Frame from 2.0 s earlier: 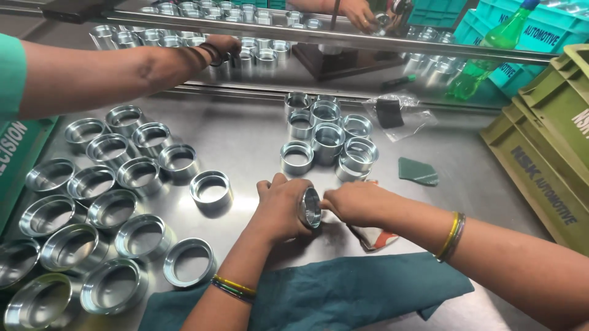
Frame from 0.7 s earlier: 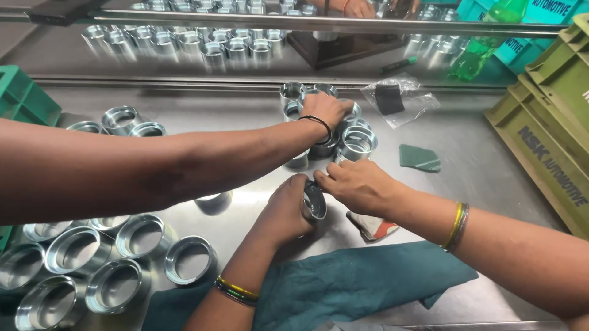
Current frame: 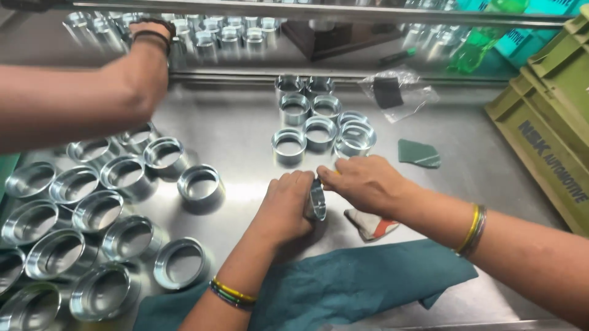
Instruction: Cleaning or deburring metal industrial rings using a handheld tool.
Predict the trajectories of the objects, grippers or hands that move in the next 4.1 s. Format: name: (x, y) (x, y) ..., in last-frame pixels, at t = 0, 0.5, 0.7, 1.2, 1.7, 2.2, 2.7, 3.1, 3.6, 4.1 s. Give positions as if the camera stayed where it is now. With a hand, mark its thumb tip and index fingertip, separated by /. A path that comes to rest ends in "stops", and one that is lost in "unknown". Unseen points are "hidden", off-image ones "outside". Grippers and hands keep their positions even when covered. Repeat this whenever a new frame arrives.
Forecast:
shiny metal ring: (317, 199) (315, 201) (318, 202) (316, 208) (313, 202) (312, 202) (304, 215) (312, 214) (320, 212) (322, 205)
yellow-handled deburring tool: (333, 172) (328, 202) (330, 178) (336, 194) (325, 187) (325, 194) (319, 218) (341, 189) (333, 195) (337, 215)
left hand: (307, 216)/(309, 187) (311, 215)/(311, 186) (309, 215)/(314, 187) (323, 228)/(312, 178) (320, 220)/(311, 187) (316, 216)/(311, 187) (312, 224)/(306, 191) (309, 206)/(306, 184) (312, 211)/(318, 185) (324, 214)/(318, 181)
right hand: (330, 191)/(325, 177) (331, 206)/(332, 198) (331, 195)/(328, 179) (340, 207)/(336, 194) (332, 194)/(319, 178) (331, 200)/(323, 187) (330, 222)/(326, 208) (340, 202)/(329, 187) (340, 212)/(339, 196) (336, 223)/(341, 217)

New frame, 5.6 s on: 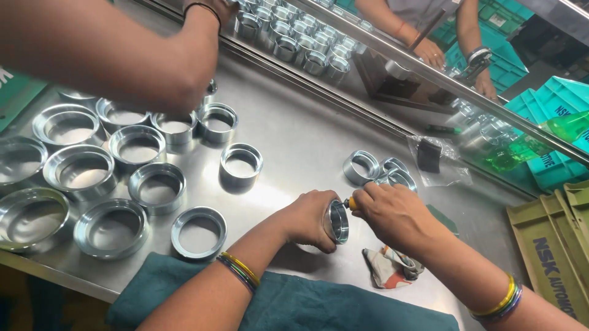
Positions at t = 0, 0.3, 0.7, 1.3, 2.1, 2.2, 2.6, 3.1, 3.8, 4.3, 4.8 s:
shiny metal ring: (336, 222) (337, 222) (339, 231) (343, 233) (340, 226) (339, 227) (343, 231) (342, 236) (336, 226) stops
yellow-handled deburring tool: (352, 203) (352, 205) (354, 241) (360, 233) (351, 208) (353, 212) (356, 241) (354, 237) (351, 213) (345, 239) (349, 235)
left hand: (332, 249)/(336, 212) (332, 251)/(337, 213) (337, 252)/(339, 217) (332, 252)/(342, 219) (339, 259)/(337, 215) (338, 256)/(337, 217) (347, 256)/(345, 218) (338, 249)/(350, 215) (334, 249)/(339, 212) (336, 250)/(347, 209) (335, 249)/(343, 217)
right hand: (356, 214)/(360, 202) (353, 215)/(358, 200) (351, 243)/(364, 244) (352, 239)/(363, 238) (357, 217)/(349, 199) (356, 221)/(351, 202) (352, 244)/(363, 248) (348, 242)/(360, 247) (350, 223)/(357, 208) (345, 236)/(357, 243) (345, 238)/(354, 246)

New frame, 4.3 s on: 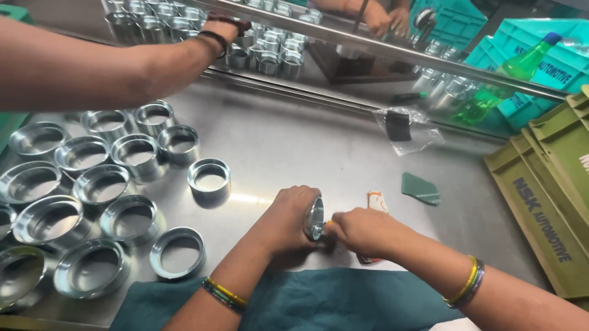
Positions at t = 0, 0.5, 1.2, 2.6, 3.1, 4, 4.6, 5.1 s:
shiny metal ring: (315, 218) (318, 220) (318, 219) (387, 158) (451, 134) (171, 162) (181, 143) (300, 191)
yellow-handled deburring tool: (330, 226) (335, 222) (331, 229) (448, 238) (437, 236) (394, 252) (421, 260) (409, 250)
left hand: (321, 240)/(322, 199) (321, 239)/(321, 206) (318, 240)/(322, 204) (388, 182)/(389, 145) (440, 139)/(440, 137) (199, 172)/(167, 140) (178, 150)/(178, 126) (316, 212)/(296, 165)
right hand: (328, 224)/(343, 227) (330, 225)/(343, 231) (330, 226)/(339, 234) (451, 217)/(437, 235) (444, 230)/(435, 252) (378, 259)/(383, 238) (400, 251)/(410, 248) (395, 252)/(407, 237)

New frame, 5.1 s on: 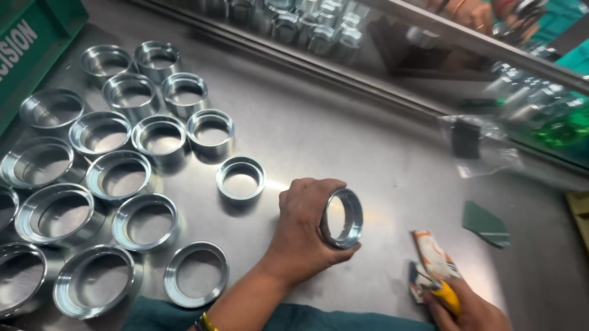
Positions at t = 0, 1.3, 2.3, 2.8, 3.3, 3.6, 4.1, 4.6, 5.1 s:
shiny metal ring: (341, 218) (347, 247) (344, 232) (343, 231) (350, 228) (348, 234) stops
yellow-handled deburring tool: (445, 294) hidden (408, 236) (369, 212) (366, 203) (366, 232) (370, 223) (378, 242) (382, 239)
left hand: (355, 247)/(341, 185) (351, 266)/(353, 207) (346, 241)/(345, 192) (349, 249)/(341, 185) (348, 245)/(347, 192) (347, 244)/(351, 195) (350, 252)/(354, 206) (345, 250)/(352, 201) (345, 252)/(354, 202)
right hand: (427, 292)/(444, 278) (382, 275)/(374, 248) (413, 229)/(398, 239) (376, 222)/(369, 204) (368, 214)/(368, 197) (362, 237)/(373, 237) (365, 233)/(383, 233) (371, 236)/(371, 250) (371, 244)/(374, 241)

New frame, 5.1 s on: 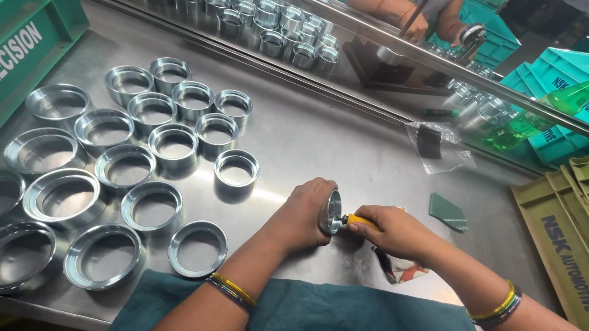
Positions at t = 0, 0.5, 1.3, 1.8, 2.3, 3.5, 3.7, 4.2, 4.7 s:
shiny metal ring: (331, 211) (326, 201) (296, 182) (296, 182) (296, 182) (296, 182) (296, 182) (316, 193) (315, 200)
yellow-handled deburring tool: (361, 223) (392, 201) (376, 252) (369, 260) (374, 262) (375, 257) (390, 254) (379, 231) (338, 189)
left hand: (329, 234)/(335, 190) (326, 225)/(324, 181) (342, 208)/(332, 192) (353, 222)/(351, 228) (349, 223)/(354, 228) (344, 220)/(347, 221) (321, 200)/(303, 166) (314, 211)/(304, 160) (318, 219)/(307, 178)
right hand: (352, 227)/(354, 227) (389, 205)/(388, 194) (382, 232)/(361, 224) (372, 245)/(352, 234) (378, 239)/(352, 236) (380, 237)/(356, 244) (393, 231)/(365, 232) (371, 235)/(370, 213) (337, 198)/(332, 181)

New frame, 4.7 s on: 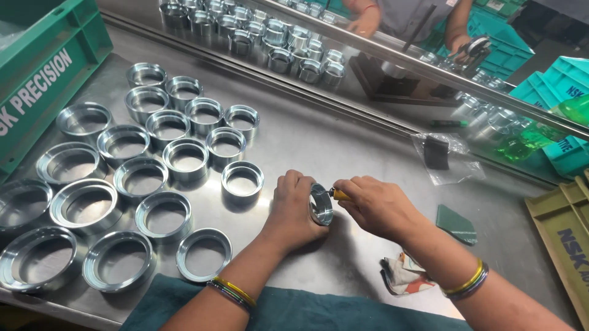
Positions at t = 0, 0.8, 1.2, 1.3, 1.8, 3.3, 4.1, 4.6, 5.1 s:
shiny metal ring: (319, 204) (325, 205) (327, 206) (327, 204) (328, 211) (334, 217) stops
yellow-handled deburring tool: (342, 195) (336, 195) (341, 208) (340, 216) (342, 195) (344, 224) (348, 221) (340, 230) (345, 220)
left hand: (323, 223)/(313, 184) (324, 231)/(320, 191) (323, 228)/(324, 191) (322, 229)/(325, 190) (325, 237)/(328, 195) (333, 235)/(333, 201) (333, 236)/(333, 200) (332, 235)/(332, 200) (330, 236)/(334, 205)
right hand: (342, 203)/(337, 187) (340, 201)/(337, 185) (337, 213)/(345, 210) (336, 221)/(343, 220) (341, 205)/(354, 199) (359, 234)/(350, 223) (351, 223)/(350, 212) (344, 231)/(347, 227) (346, 226)/(349, 223)

